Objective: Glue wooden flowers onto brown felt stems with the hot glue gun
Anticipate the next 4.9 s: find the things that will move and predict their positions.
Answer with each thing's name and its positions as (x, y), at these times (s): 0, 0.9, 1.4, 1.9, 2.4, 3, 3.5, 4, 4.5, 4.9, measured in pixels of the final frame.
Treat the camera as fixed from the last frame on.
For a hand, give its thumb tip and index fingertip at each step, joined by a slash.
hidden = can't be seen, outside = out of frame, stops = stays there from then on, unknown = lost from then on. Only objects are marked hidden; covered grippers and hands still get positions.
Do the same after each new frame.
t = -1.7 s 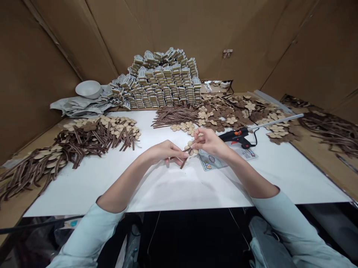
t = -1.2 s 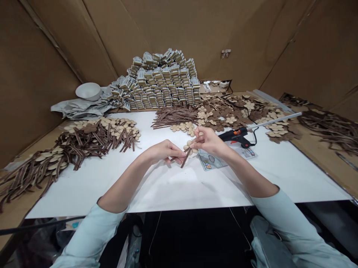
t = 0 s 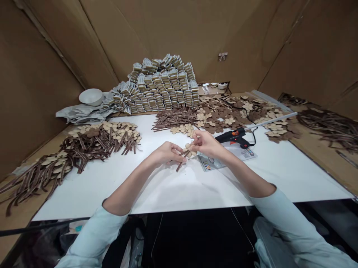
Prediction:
wooden flower with brown felt stem: (190, 150) (186, 152) (187, 150) (188, 147) (188, 148) (187, 146) (186, 149) (184, 143) (187, 146) (183, 140)
left hand: (189, 162)/(184, 154) (183, 163)/(181, 157) (186, 150)/(186, 155) (186, 148)/(187, 152) (186, 155)/(187, 151) (187, 148)/(188, 147) (186, 146)/(186, 146) (184, 141)/(183, 142) (190, 146)/(188, 140) (184, 139)/(179, 136)
right hand: (189, 150)/(195, 141) (185, 151)/(197, 139) (186, 150)/(198, 140) (187, 147)/(191, 136) stops

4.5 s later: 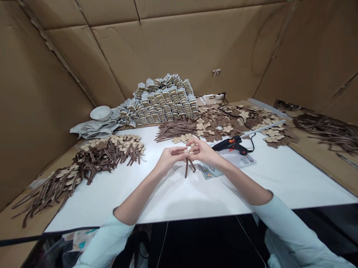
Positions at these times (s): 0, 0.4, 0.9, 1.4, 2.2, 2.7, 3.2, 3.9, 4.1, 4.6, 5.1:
left hand: (190, 155)/(188, 149) (184, 149)/(180, 146) (181, 149)/(180, 147) (182, 152)/(182, 150) (184, 151)/(182, 148) (184, 154)/(182, 150) (185, 152)/(183, 150) (186, 155)/(184, 152) stops
right hand: (188, 158)/(188, 147) (187, 156)/(190, 147) (188, 158)/(190, 148) (189, 157)/(191, 147) (190, 160)/(190, 151) (190, 160)/(190, 151) (191, 160)/(190, 151) (190, 163)/(188, 152) (190, 164)/(189, 152) (187, 164)/(187, 161) (188, 165)/(189, 167)

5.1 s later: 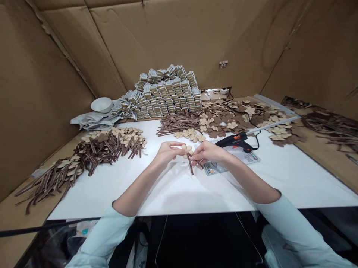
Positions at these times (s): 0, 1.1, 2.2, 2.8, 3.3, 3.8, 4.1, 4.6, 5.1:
wooden flower with brown felt stem: (187, 152) (182, 149) (181, 145) (134, 135) hidden hidden hidden hidden hidden
light wooden flower: hidden hidden hidden (186, 134) (187, 134) (188, 163) stops
brown felt stem strip: hidden hidden hidden hidden hidden hidden (179, 121) (190, 138) (185, 143)
left hand: (190, 151)/(186, 146) (183, 149)/(178, 143) (183, 146)/(180, 143) (136, 133)/(132, 133) (143, 131)/(144, 124) (160, 132)/(164, 133) (174, 125)/(176, 126) (173, 134)/(175, 138) (188, 142)/(191, 142)
right hand: (190, 160)/(191, 162) (196, 178)/(189, 168) (191, 165)/(187, 161) (194, 140)/(191, 139) (190, 141)/(187, 143) (195, 162)/(191, 160) (195, 144)/(191, 131) (189, 138)/(190, 144) (188, 142)/(190, 149)

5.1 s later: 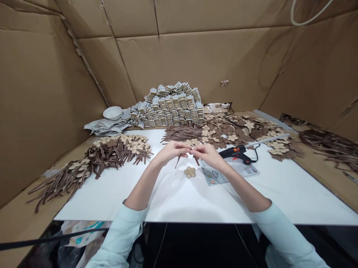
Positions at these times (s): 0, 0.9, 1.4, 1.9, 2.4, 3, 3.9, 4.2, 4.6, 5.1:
light wooden flower: (190, 172) (190, 172) (190, 172) (190, 172) (190, 172) (190, 172) (188, 169) (192, 164) stops
brown felt stem strip: (189, 152) (190, 154) (191, 156) (190, 158) (190, 159) (191, 166) (176, 168) (172, 186) (172, 189) (169, 191)
black and orange hot glue gun: (233, 152) (233, 152) (233, 152) (233, 152) (233, 152) (233, 152) (233, 152) (233, 152) (232, 153) (235, 145)
left hand: (191, 152)/(193, 151) (192, 154)/(190, 150) (193, 153)/(190, 151) (193, 154)/(188, 152) (192, 153)/(189, 154) (197, 162)/(195, 161) (179, 164)/(177, 162) (179, 184)/(179, 182) (181, 188)/(182, 186) (177, 192)/(179, 190)
right hand: (191, 152)/(193, 158) (192, 153)/(190, 154) (191, 153)/(190, 152) (191, 157)/(190, 152) (192, 158)/(190, 152) (192, 157)/(192, 160) (192, 168)/(190, 170) (202, 161)/(204, 167) (235, 160)/(237, 156) (236, 152)/(238, 152)

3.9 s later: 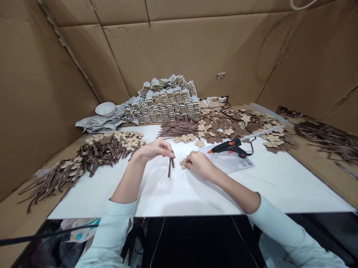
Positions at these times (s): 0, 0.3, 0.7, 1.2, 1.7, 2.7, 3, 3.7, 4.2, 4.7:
brown felt stem strip: (171, 164) (167, 181) (168, 185) (164, 186) (187, 208) (167, 182) (164, 188) stops
black and orange hot glue gun: (228, 146) (228, 146) (228, 146) (231, 138) (232, 143) (207, 144) (207, 144) (206, 146) stops
left hand: (174, 159)/(172, 158) (174, 179)/(174, 177) (177, 183)/(178, 181) (172, 187)/(175, 185) (199, 206)/(200, 203) (177, 179)/(176, 180) (175, 186)/(176, 186) (175, 190)/(176, 189) stops
right hand: (188, 163)/(186, 165) (198, 155)/(200, 162) (230, 154)/(233, 150) (231, 146)/(234, 146) (233, 150)/(233, 148) (213, 151)/(217, 151) (212, 151)/(217, 151) (211, 152)/(216, 152) stops

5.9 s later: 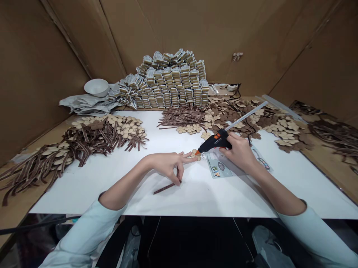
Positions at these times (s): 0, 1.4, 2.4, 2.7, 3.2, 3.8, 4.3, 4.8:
brown felt stem strip: (166, 187) (169, 187) (186, 169) (191, 166) (194, 165) (188, 161) (186, 161) (185, 158)
black and orange hot glue gun: (215, 140) (212, 142) (247, 144) (250, 143) stops
left hand: (179, 186)/(180, 186) (182, 186)/(184, 185) (191, 160)/(188, 160) (196, 158)/(192, 158) (202, 157)/(198, 156) (199, 156)/(195, 159) (198, 157)/(195, 161) (196, 156)/(187, 163)
right hand: (222, 147)/(223, 146) (221, 144)/(217, 136) (246, 151)/(246, 147) (254, 165)/(250, 161) (198, 149)/(196, 152) (196, 148)/(197, 152) (195, 150)/(196, 153) (197, 152)/(196, 155)

